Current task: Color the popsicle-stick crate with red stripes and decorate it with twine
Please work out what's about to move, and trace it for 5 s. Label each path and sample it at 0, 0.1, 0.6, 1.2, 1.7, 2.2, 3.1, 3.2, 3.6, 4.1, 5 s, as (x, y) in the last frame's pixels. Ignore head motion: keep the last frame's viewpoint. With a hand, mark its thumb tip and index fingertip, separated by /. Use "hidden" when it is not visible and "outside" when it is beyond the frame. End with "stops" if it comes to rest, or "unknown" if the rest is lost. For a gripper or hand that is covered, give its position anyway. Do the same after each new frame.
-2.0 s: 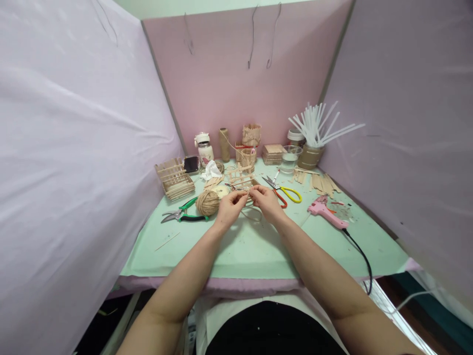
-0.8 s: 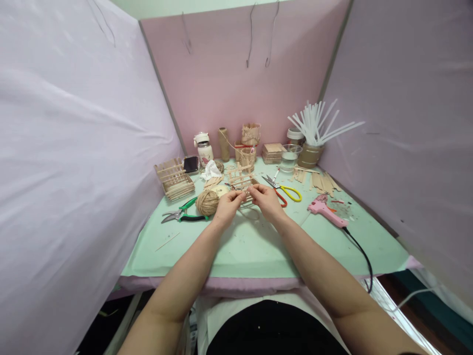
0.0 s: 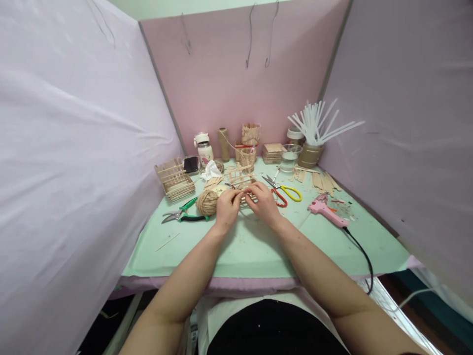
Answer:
right hand: (246, 194)/(242, 193) (247, 193)/(244, 194) (246, 192)/(245, 193) (255, 183)/(254, 187) (247, 193)/(247, 191) (247, 191)/(246, 194) (249, 191)/(247, 191) (249, 191)/(247, 192) (246, 192)/(244, 194) (247, 191)/(245, 192) (246, 192)/(248, 196)

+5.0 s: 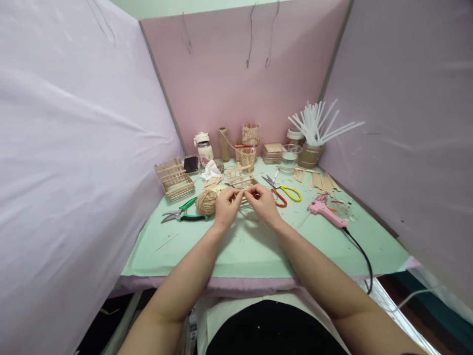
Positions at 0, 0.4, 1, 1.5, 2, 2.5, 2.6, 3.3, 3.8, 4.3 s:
strand of jute twine: (244, 191) (243, 191) (249, 191) (247, 192) (245, 191) (237, 196) (238, 201) (231, 210) (235, 192) (240, 190)
left hand: (242, 192)/(243, 196) (243, 191)/(243, 196) (249, 197)/(249, 198) (245, 197)/(249, 192) (244, 194)/(245, 196) (236, 195)/(233, 199) (239, 198)/(236, 202) (226, 205)/(226, 206) (224, 190)/(226, 189) (232, 182)/(233, 186)
right hand: (245, 192)/(247, 196) (245, 193)/(247, 196) (252, 186)/(251, 190) (249, 187)/(250, 191) (246, 189)/(247, 193) (244, 193)/(239, 188) (241, 195)/(235, 192) (237, 207)/(241, 212) (245, 198)/(248, 205) (247, 195)/(247, 201)

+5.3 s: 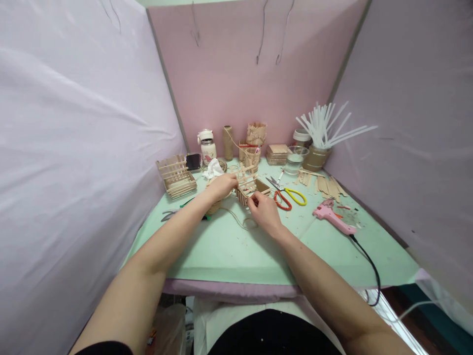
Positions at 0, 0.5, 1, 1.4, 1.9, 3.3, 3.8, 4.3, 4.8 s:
strand of jute twine: (243, 192) (243, 191) (242, 191) (241, 191) (242, 193) (253, 200) stops
left hand: (234, 186)/(237, 189) (233, 184)/(236, 186) (233, 185)/(236, 187) (233, 185)/(235, 187) (232, 186)/(236, 188) (255, 204)/(250, 211) (252, 201)/(255, 204) stops

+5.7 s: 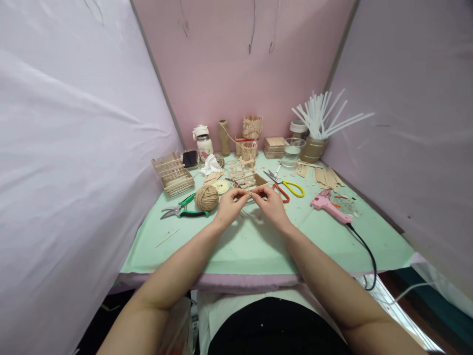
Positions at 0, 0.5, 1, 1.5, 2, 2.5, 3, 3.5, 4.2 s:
strand of jute twine: (250, 192) (249, 193) (250, 193) (251, 193) (252, 192) (249, 192) (250, 193) (244, 180) (239, 179)
left hand: (250, 195)/(249, 197) (249, 195)/(248, 197) (251, 193)/(248, 196) (253, 193)/(252, 197) (251, 196)/(253, 196) (249, 192)/(250, 198) (248, 197)/(249, 201) (234, 174)/(230, 174) (236, 172)/(232, 172)
right hand: (252, 193)/(252, 194) (252, 195)/(252, 199) (251, 194)/(253, 197) (254, 191)/(253, 194) (253, 189)/(254, 193) (251, 192)/(248, 193) (254, 191)/(254, 195) (255, 182)/(256, 188) (248, 183)/(247, 187)

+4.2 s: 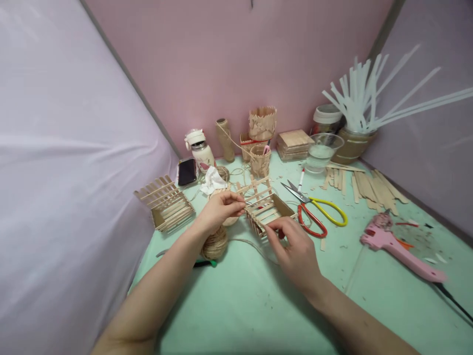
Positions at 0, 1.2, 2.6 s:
strand of jute twine: (255, 217) (254, 221) (269, 290)
left hand: (249, 205)/(243, 203) (245, 207)/(250, 209) (267, 289)/(258, 271)
right hand: (270, 229)/(268, 235) (265, 234)/(263, 238) (315, 218)/(324, 202)

